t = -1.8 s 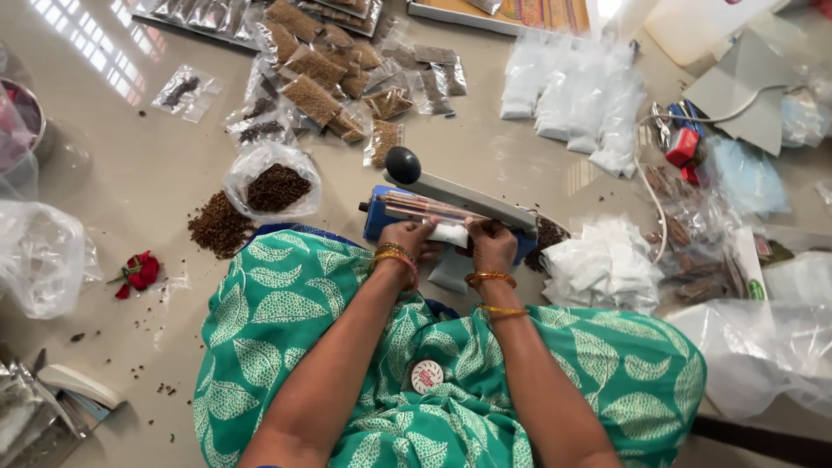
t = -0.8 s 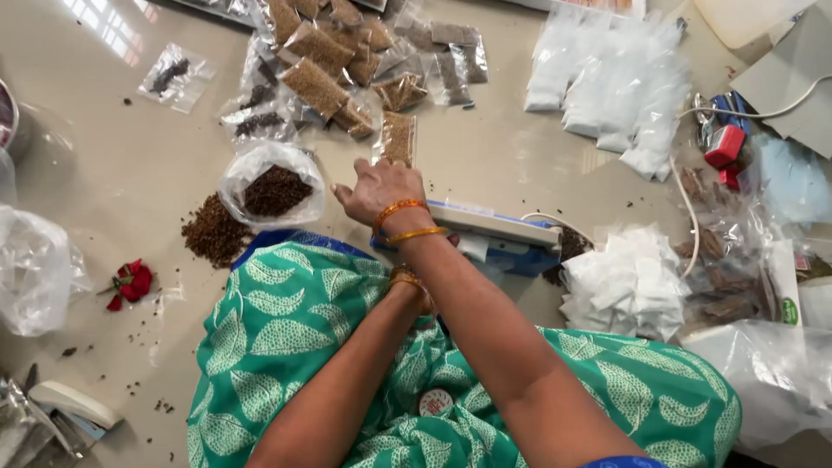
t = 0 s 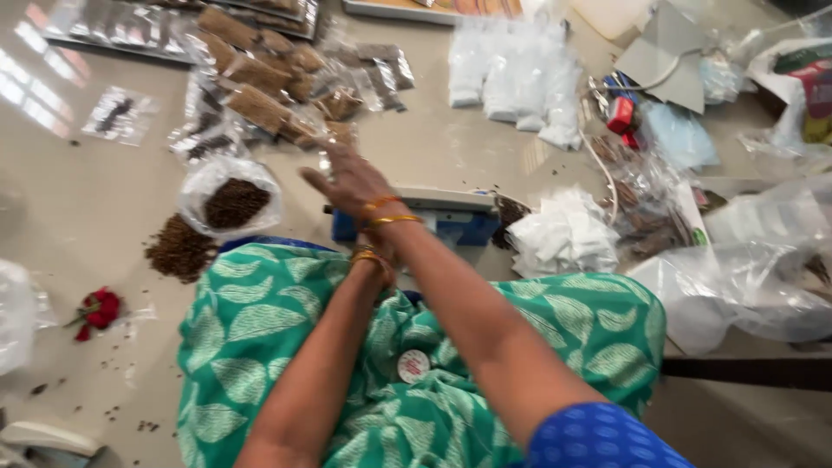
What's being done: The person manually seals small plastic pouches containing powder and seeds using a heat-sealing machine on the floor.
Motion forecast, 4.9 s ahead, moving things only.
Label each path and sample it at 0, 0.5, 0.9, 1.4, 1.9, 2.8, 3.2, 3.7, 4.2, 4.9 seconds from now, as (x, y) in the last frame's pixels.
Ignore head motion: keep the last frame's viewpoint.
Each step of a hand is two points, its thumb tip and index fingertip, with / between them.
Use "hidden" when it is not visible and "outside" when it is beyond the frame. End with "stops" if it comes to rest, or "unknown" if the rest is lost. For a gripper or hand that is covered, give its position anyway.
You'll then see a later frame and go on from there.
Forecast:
small pouch of white powder: (426, 219) (427, 221) (405, 226) (438, 231) (437, 246) (436, 248) (451, 247) (459, 243) (453, 252) (452, 256)
left hand: (383, 217)/(402, 212) (408, 217)/(413, 224) (388, 212)/(405, 233) (418, 231)/(421, 232) (437, 266)/(434, 247) (435, 258)/(433, 252) (436, 259)/(433, 250) (439, 253)/(439, 243) (439, 254)/(438, 249) (443, 269)/(440, 235)
right hand: (300, 172)/(314, 138) (464, 218)/(457, 217) (401, 237)/(411, 209) (474, 224)/(473, 234) (456, 260)/(454, 258) (445, 261)/(440, 258) (469, 253)/(470, 251) (471, 255)/(466, 249) (458, 257)/(452, 254) (472, 248)/(470, 246)

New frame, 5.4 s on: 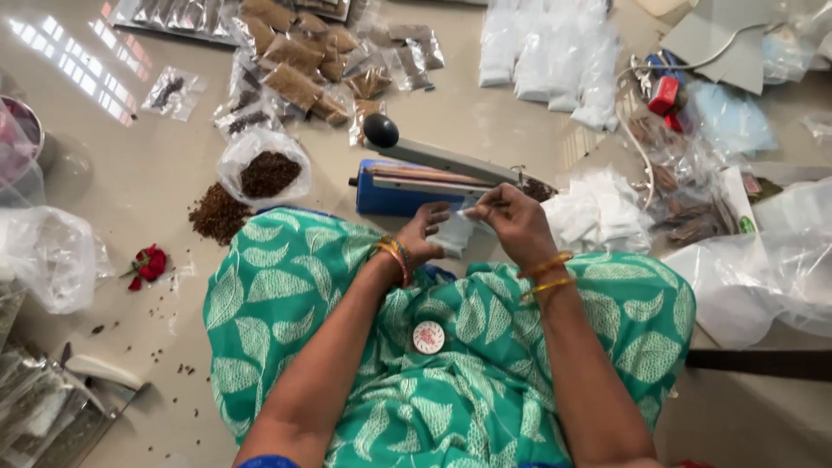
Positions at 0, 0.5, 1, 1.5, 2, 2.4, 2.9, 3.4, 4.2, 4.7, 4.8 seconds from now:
small pouch of white powder: (456, 227) (474, 218) (461, 220) (451, 226) (447, 217) (434, 208) (440, 196) (442, 198) (454, 201) stops
left hand: (451, 253)/(447, 203) (458, 238)/(464, 223) (457, 224)/(456, 223) (439, 203)/(439, 210) (431, 194)/(432, 206) (416, 184)/(419, 196) (428, 187)/(429, 199) (441, 190)/(442, 200) (442, 193)/(437, 194) (444, 198)/(441, 203) (444, 195)/(446, 203)
right hand: (483, 205)/(485, 203) (489, 193)/(488, 191) (471, 211)/(473, 210) (467, 213)/(468, 217) (464, 206)/(469, 211) (453, 195)/(455, 197) (458, 177)/(463, 184) (455, 153)/(462, 155) (304, 140)/(329, 121) stops

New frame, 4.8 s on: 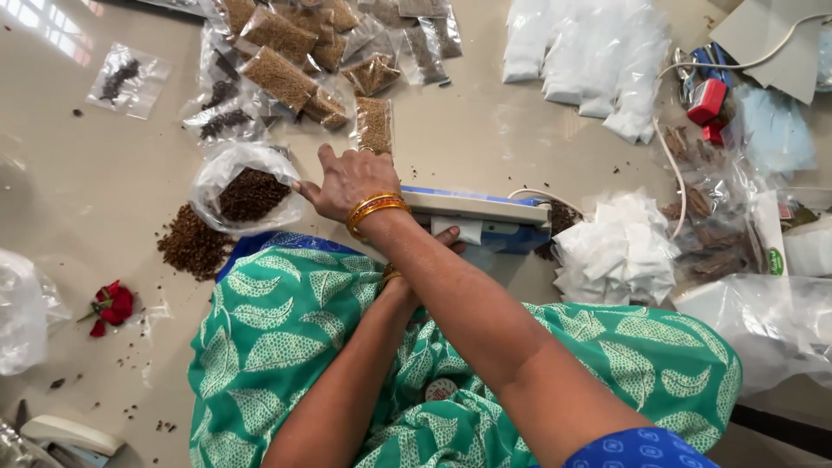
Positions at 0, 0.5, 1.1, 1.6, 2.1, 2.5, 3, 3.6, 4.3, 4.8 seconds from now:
blue heat sealer with grey lever: (462, 214) (460, 204) (460, 193) (466, 198) (456, 204) stops
small pouch of white powder: (459, 230) (459, 217) (460, 206) (459, 207) (457, 211) (472, 226) (466, 241) (457, 241) stops
left hand: (455, 231)/(454, 233) (445, 207)/(456, 218) (415, 195)/(442, 205) (411, 206)/(435, 205) (440, 206)/(447, 216) (448, 231)/(455, 230) (446, 233)/(449, 229) (445, 242)/(448, 242) (449, 249)/(446, 243) (452, 248)/(450, 246)
right hand: (294, 185)/(329, 161) (307, 166)/(337, 130) (336, 146)/(354, 111) (344, 153)/(361, 113) (476, 241)/(480, 225) (498, 225)/(486, 226) (484, 235)/(478, 235) (486, 232)/(480, 234) (468, 251)/(468, 243) (466, 246)/(464, 244)

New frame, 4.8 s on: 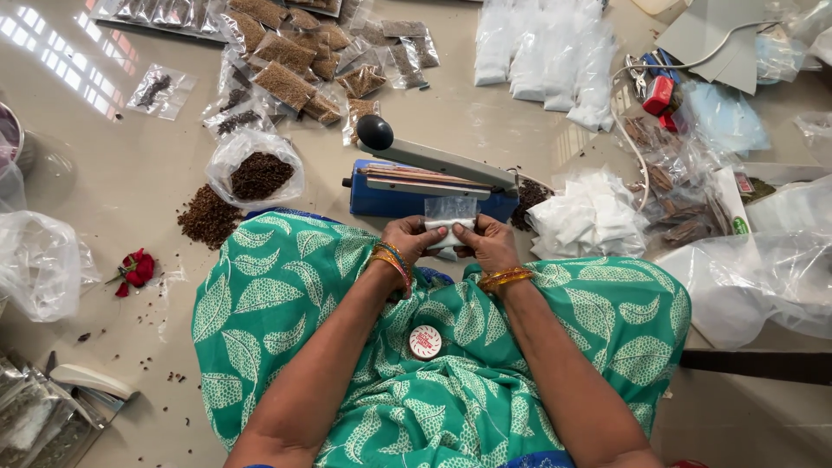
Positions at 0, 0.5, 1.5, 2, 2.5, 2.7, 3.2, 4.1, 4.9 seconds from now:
small pouch of white powder: hidden hidden (452, 217) (447, 215) (441, 203) (441, 202) (447, 208) (436, 204) (437, 198)
left hand: (443, 229)/(441, 229) (444, 230)/(442, 230) (435, 222)/(430, 216) (426, 202)/(422, 201) (424, 189)/(430, 191) (422, 189)/(429, 190) (430, 194)/(437, 197) (422, 186)/(412, 200) (431, 196)/(433, 204)
right hand: (455, 226)/(454, 226) (454, 226)/(450, 228) (462, 245)/(470, 234) (467, 206)/(468, 213) (453, 220)/(454, 213) (455, 216)/(451, 214) (466, 204)/(462, 204) (450, 197)/(452, 204) (475, 184)/(474, 195)

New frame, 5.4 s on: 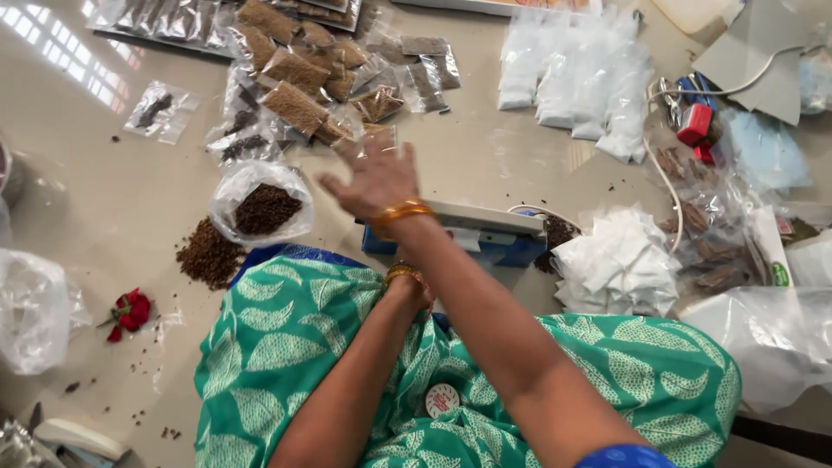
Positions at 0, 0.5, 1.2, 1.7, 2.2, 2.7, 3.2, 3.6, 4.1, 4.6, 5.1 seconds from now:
small pouch of white powder: (463, 239) (451, 231) (456, 231) (459, 231) (442, 234) (433, 227) (468, 248) (463, 255) (460, 257) (577, 254) hidden
small pouch of white powder: (463, 278) (463, 278) (463, 278) (463, 278) (463, 278) (463, 278) (463, 278) (463, 278) (463, 278) (463, 278) (465, 255)
left hand: (440, 232)/(437, 236) (437, 227)/(433, 229) (431, 221)/(438, 221) (448, 222)/(452, 231) (431, 220)/(440, 235) (419, 209)/(439, 231) (458, 254)/(458, 260) (466, 272)/(462, 269) (463, 269)/(459, 263) (449, 252)/(439, 244) (442, 258)/(438, 246)
right hand: (325, 167)/(348, 131) (313, 175)/(341, 171) (367, 136)/(369, 117) (485, 147)/(467, 141) (442, 249)/(456, 223) (434, 252)/(438, 219) (491, 260)/(479, 269) (481, 270)/(475, 272) (473, 272)/(470, 274) (570, 249)/(586, 240) (471, 274)/(482, 264)

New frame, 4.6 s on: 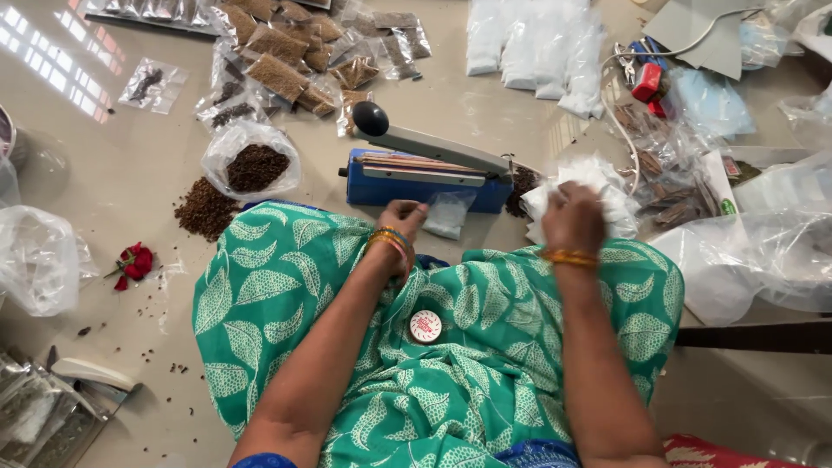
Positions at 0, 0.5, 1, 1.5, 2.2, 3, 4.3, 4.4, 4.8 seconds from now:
blue heat sealer with grey lever: (429, 164) (429, 164) (429, 164) (429, 164) (429, 164) (429, 164) (429, 164) (429, 164) (437, 178)
small pouch of white powder: (449, 214) (447, 213) (448, 209) (442, 207) (434, 204) (441, 203) (434, 190) (431, 193) (447, 195)
left hand: (432, 209)/(423, 205) (428, 223)/(424, 213) (428, 212)/(423, 207) (420, 194)/(414, 191) (415, 186)/(426, 190) (421, 187)/(425, 195) (430, 192)/(429, 198) (432, 192)/(430, 198) (408, 186)/(422, 186)
right hand: (542, 194)/(556, 185) (456, 235)/(466, 226) (456, 220)/(465, 220) (460, 196)/(460, 199) (453, 208)/(449, 216) (456, 197)/(460, 200) (472, 176)/(471, 189) (451, 155)/(456, 159) (302, 136)/(317, 98)

